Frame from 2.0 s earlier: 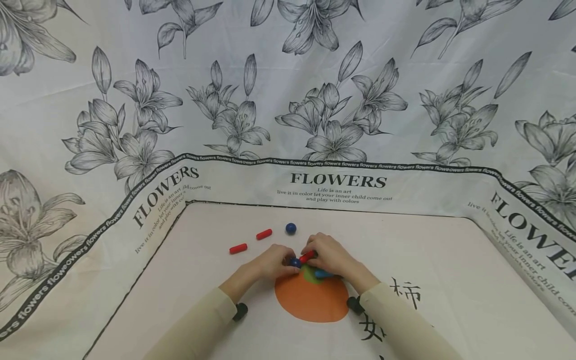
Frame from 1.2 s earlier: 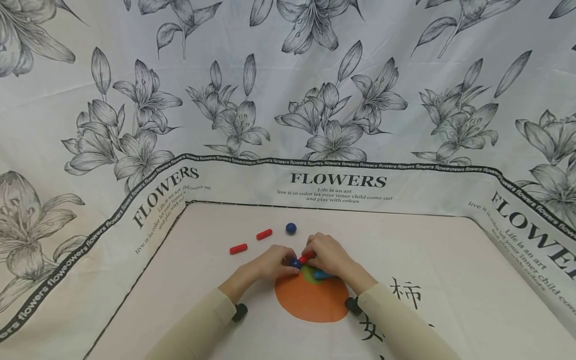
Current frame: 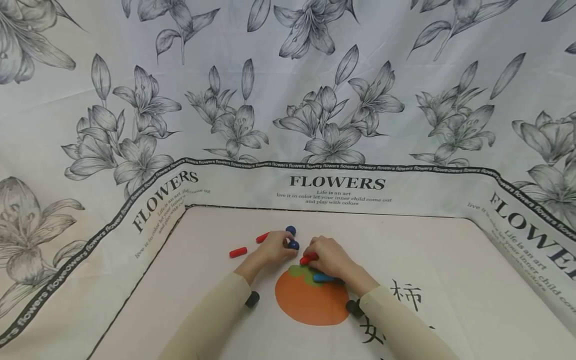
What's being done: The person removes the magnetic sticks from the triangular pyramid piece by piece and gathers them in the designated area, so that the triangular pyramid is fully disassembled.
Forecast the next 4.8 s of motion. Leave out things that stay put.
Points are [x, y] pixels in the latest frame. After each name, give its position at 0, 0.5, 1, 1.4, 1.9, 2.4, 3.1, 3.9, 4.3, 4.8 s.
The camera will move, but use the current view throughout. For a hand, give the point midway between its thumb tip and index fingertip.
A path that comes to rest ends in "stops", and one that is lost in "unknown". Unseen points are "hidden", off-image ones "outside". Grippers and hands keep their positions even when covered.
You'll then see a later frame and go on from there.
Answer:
red magnetic stick: [308, 259] [308, 258] [308, 258] [309, 259] [309, 259] [309, 259] [307, 262] [254, 261] [242, 264] [241, 267]
left hand: [305, 248] [305, 243] [304, 250] [315, 262] [315, 262] [315, 263] [313, 264] [262, 265] [250, 267] [264, 257]
right hand: [314, 260] [318, 254] [331, 251] [330, 252] [327, 253] [327, 252] [327, 251] [327, 251] [327, 251] [333, 257]

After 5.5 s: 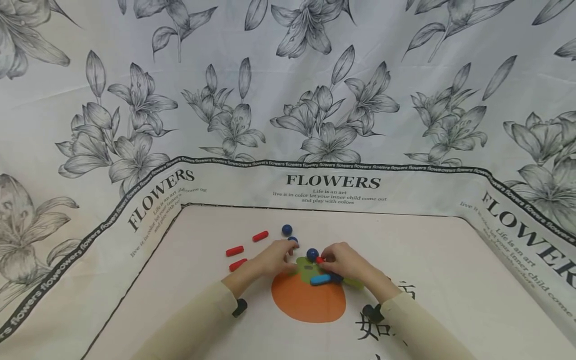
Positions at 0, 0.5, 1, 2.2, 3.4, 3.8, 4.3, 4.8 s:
dark blue magnetic ball: [312, 254] [306, 261] [307, 262] [314, 233] stops
left hand: [308, 257] [317, 262] [318, 263] [322, 237] [322, 257] [331, 271] stops
right hand: [328, 264] [325, 267] [324, 270] [326, 271] [339, 265] [342, 269] stops

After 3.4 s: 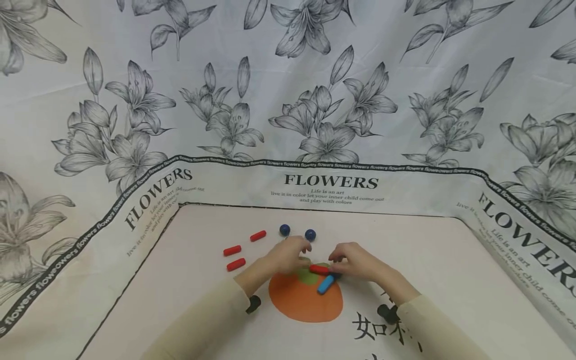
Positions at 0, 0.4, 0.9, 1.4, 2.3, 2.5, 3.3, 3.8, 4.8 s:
red magnetic stick: [319, 269] [321, 270] [321, 269] [320, 268] [263, 245] [259, 244] stops
left hand: [320, 257] [329, 271] [329, 271] [328, 271] [275, 250] [269, 248] [288, 252] [327, 277] [328, 280]

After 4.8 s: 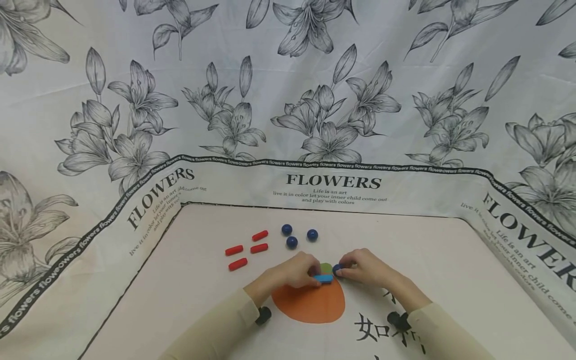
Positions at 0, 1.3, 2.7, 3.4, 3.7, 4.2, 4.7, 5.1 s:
light blue magnetic stick: [323, 278] [244, 238] [229, 240] stops
yellow-green magnetic stick: hidden hidden [343, 285] [330, 280] [327, 275] [327, 274] [326, 273] [314, 278]
left hand: [330, 280] [253, 244] [237, 240] [300, 264] [322, 275] [334, 281] [332, 279] [320, 282]

